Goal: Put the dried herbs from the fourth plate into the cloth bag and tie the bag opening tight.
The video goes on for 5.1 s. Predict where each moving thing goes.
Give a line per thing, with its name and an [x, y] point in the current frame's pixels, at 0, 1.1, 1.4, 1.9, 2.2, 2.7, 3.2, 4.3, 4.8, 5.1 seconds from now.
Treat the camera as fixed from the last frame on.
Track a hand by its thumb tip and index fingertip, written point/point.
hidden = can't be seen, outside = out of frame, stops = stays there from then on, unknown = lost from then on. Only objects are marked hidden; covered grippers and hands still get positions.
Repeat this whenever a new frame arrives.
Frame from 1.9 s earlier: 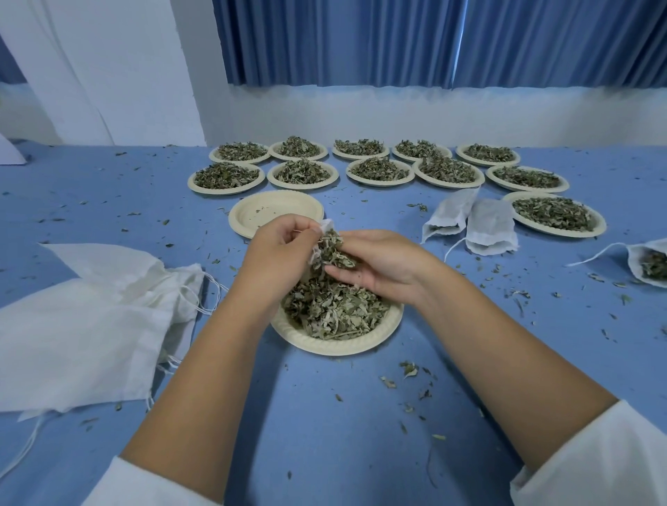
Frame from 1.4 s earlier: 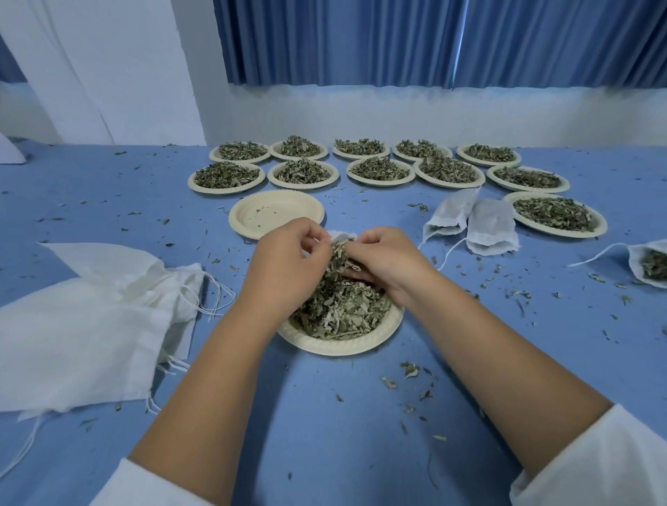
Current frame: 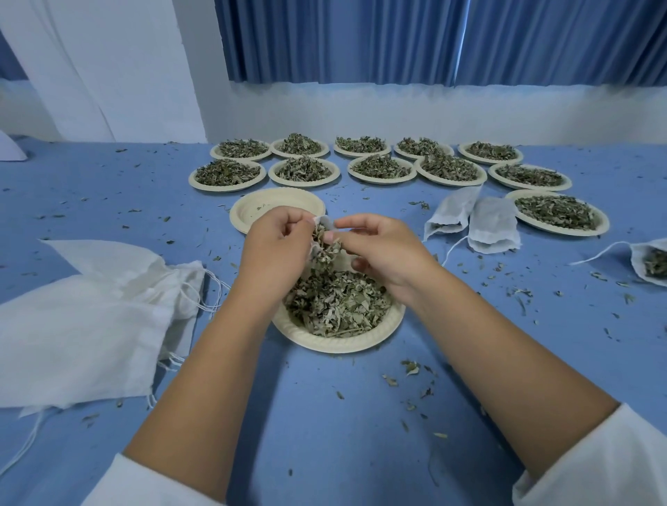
white drawstring cloth bag: [321, 227] [323, 239] [321, 240] [319, 246] [321, 249] [320, 246] [316, 241] [324, 259] [321, 254] [314, 251]
dried green herbs: [326, 251] [334, 301] [334, 301] [334, 301] [331, 302] [336, 285] [345, 270] [341, 272] [339, 274] [331, 260]
left hand: [305, 217]/[318, 222] [299, 220]/[309, 224] [308, 224]/[315, 227] [291, 224]/[301, 227] [295, 228]/[304, 231] [314, 241]/[312, 240] [303, 233]/[308, 243] [317, 232]/[328, 236] [317, 226]/[327, 232] [305, 226]/[317, 229]
right hand: [320, 237]/[329, 227] [334, 233]/[336, 239] [328, 240]/[332, 228] [340, 249]/[340, 245] [335, 312]/[329, 278] [340, 287]/[332, 245] [348, 249]/[344, 228] [326, 242]/[349, 231] [323, 232]/[333, 235] [327, 236]/[321, 226]

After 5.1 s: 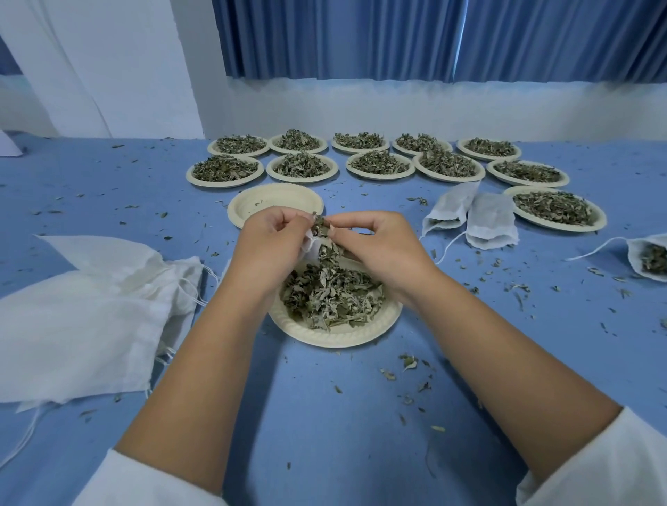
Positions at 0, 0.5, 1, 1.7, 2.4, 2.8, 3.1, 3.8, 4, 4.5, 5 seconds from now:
white drawstring cloth bag: [312, 246] [311, 240] [344, 257] [322, 240] [326, 255] [331, 254] [329, 259] [328, 262] [329, 258] [308, 232] [314, 236]
dried green herbs: [329, 256] [331, 250] [347, 273] [330, 238] [333, 299] [333, 299] [333, 299] [333, 299] [333, 299] [333, 299] [327, 294]
left hand: [303, 221]/[315, 224] [308, 211]/[317, 217] [345, 233]/[349, 241] [307, 217]/[314, 222] [324, 220]/[333, 225] [325, 221]/[330, 230] [323, 221]/[326, 233] [321, 226]/[324, 234] [315, 224]/[321, 233] [279, 209]/[289, 213] [286, 211]/[294, 216]
right hand: [325, 231]/[319, 221] [320, 232]/[316, 234] [335, 244]/[344, 245] [330, 244]/[336, 244] [321, 239]/[330, 244] [326, 243]/[323, 244] [322, 222]/[319, 224] [327, 232]/[322, 230] [328, 229]/[327, 229] [320, 259]/[319, 258] [313, 302]/[307, 286]

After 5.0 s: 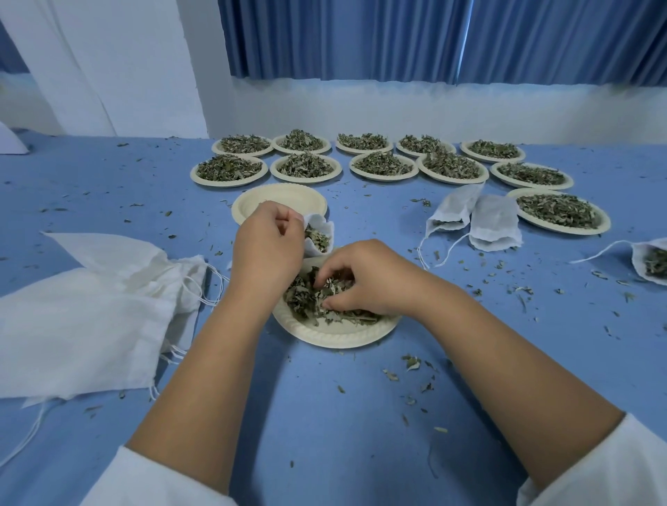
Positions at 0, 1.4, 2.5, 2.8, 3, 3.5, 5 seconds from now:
white drawstring cloth bag: [318, 236] [328, 245] [246, 248] [247, 252] [337, 240] [337, 236] [317, 242]
dried green herbs: [330, 294] [342, 265] [336, 272] [338, 272] [342, 276] [342, 270] [328, 244]
left hand: [291, 211]/[298, 216] [322, 218]/[327, 226] [330, 217]/[337, 227] [330, 217]/[337, 226] [344, 222]/[332, 230] [332, 228]/[331, 236] [307, 217]/[313, 226]
right hand: [317, 302]/[311, 286] [340, 245]/[341, 244] [328, 238]/[336, 231] [328, 240]/[328, 240] [330, 247]/[336, 239] [330, 232]/[346, 242] [343, 237]/[328, 234]

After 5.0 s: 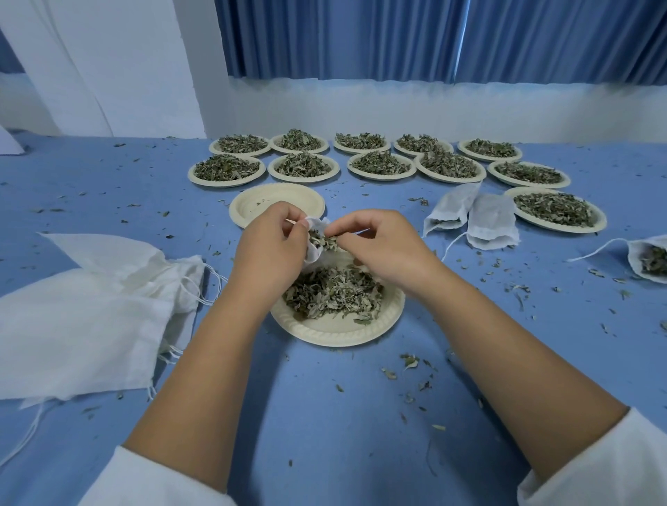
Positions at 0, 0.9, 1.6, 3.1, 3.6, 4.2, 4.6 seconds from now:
white drawstring cloth bag: [315, 242] [316, 243] [312, 236] [321, 252] [324, 249] [325, 260] [326, 270]
dried green herbs: [326, 243] [333, 293] [328, 294] [342, 248] [347, 253] [347, 259] [351, 267]
left hand: [304, 217]/[310, 225] [302, 219]/[310, 229] [289, 217]/[299, 221] [314, 221]/[324, 225] [313, 222]/[322, 225] [327, 234]/[321, 234] [329, 244]/[331, 249]
right hand: [341, 236]/[326, 234] [329, 247]/[322, 248] [318, 277]/[331, 279] [330, 245]/[337, 222] [331, 251]/[336, 247] [338, 256]/[340, 253] [338, 258]/[336, 255]

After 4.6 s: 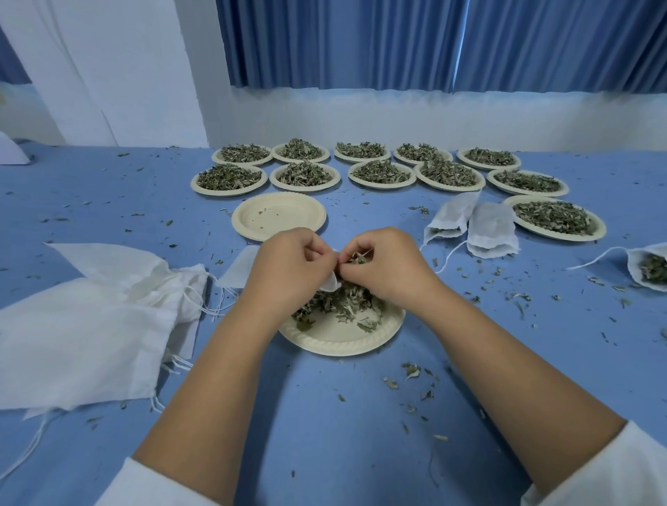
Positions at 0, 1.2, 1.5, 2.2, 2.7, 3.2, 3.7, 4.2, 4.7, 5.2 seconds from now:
white drawstring cloth bag: [327, 280] [330, 258] [335, 263] [343, 245] [331, 242] [320, 261] [311, 263] [308, 263] [313, 264] [314, 261]
dried green herbs: [352, 276] [350, 271] [346, 280] [338, 304] stops
left hand: [330, 253]/[332, 259] [323, 231]/[336, 236] [334, 234]/[346, 243] [340, 246]/[336, 253] [317, 230]/[316, 239] [325, 231]/[327, 241] [312, 229]/[312, 237] [299, 229]/[303, 237] stops
right hand: [339, 267]/[337, 265] [333, 249]/[337, 249] [330, 257]/[327, 252] [338, 250]/[331, 257] [338, 248]/[339, 246] [339, 257]/[335, 246] [325, 265]/[318, 246] [325, 272]/[326, 257] [324, 268]/[318, 252] [322, 258]/[318, 246]

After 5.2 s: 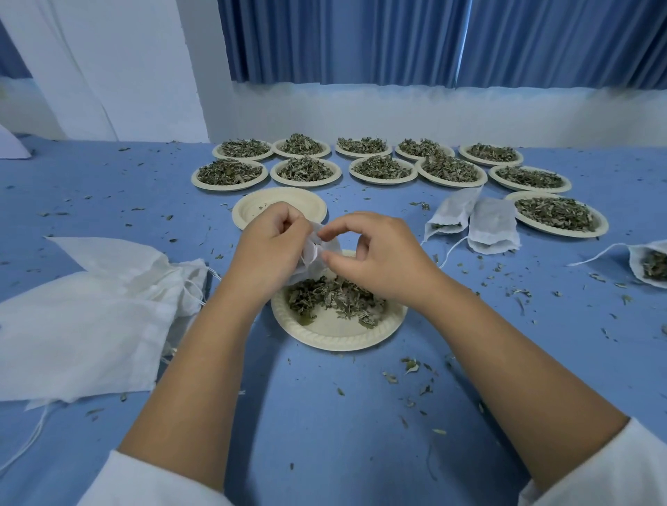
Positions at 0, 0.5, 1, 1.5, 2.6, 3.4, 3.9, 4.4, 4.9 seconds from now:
white drawstring cloth bag: [314, 256] [312, 247] [311, 248] [311, 246] [310, 246] [315, 255] [317, 255] [330, 269] [333, 270]
dried green herbs: [337, 299] [337, 299] [314, 296] [332, 295] [337, 288] [339, 255] [345, 251] [350, 269] [351, 257]
left hand: [302, 221]/[307, 231] [289, 216]/[294, 225] [286, 215]/[291, 226] [289, 215]/[292, 226] [289, 217]/[293, 226] [315, 222]/[319, 233] [315, 220]/[318, 231] [334, 241]/[335, 249] [339, 243]/[340, 251]
right hand: [322, 253]/[318, 240] [357, 236]/[332, 236] [290, 312]/[290, 282] [307, 320]/[304, 289] [326, 287]/[313, 285] [322, 249]/[327, 241] [323, 257]/[320, 253] [338, 257]/[332, 255] [338, 248]/[349, 239]

